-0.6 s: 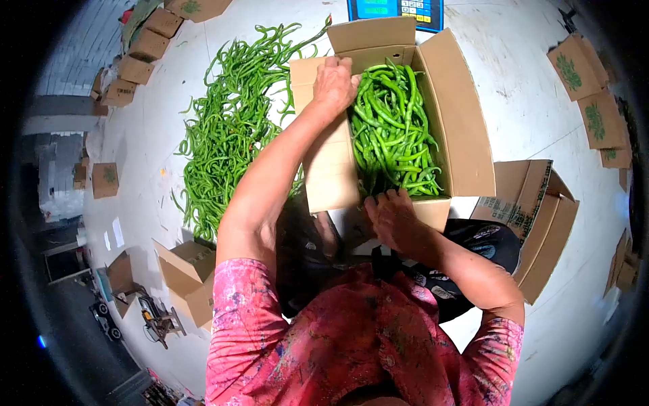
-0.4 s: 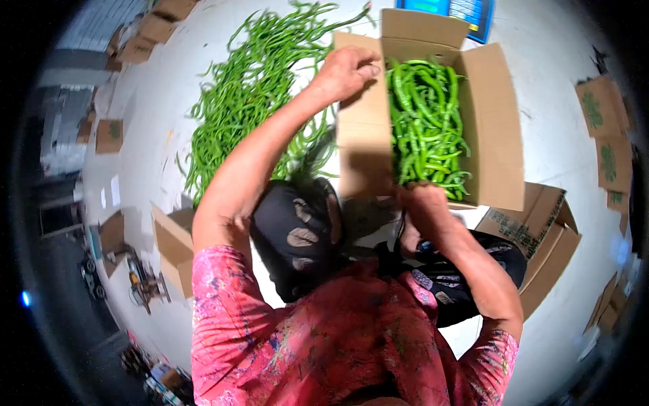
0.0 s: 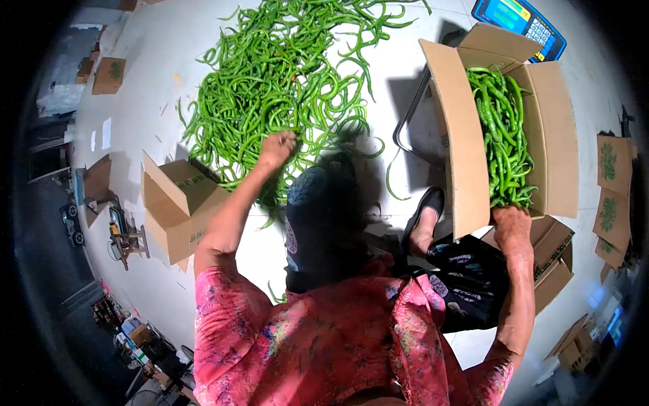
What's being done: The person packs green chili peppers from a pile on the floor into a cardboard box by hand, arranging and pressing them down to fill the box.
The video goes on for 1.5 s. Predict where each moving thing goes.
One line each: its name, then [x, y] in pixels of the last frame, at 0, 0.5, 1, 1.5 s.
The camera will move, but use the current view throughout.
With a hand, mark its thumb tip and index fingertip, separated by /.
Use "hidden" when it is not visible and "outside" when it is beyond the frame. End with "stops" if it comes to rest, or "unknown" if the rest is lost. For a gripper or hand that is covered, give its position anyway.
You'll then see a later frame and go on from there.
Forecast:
open cardboard box filled with green chili peppers: [497, 137] [488, 125] [487, 115] [487, 115]
single curved green chili pepper: [389, 183] [389, 183] [392, 116] hidden
left hand: [292, 141]/[294, 136] [388, 172]/[394, 169] [369, 144]/[369, 135] [328, 100]/[327, 91]
right hand: [504, 226]/[497, 222] [496, 218]/[501, 218] [436, 205]/[435, 191] [431, 208]/[429, 190]

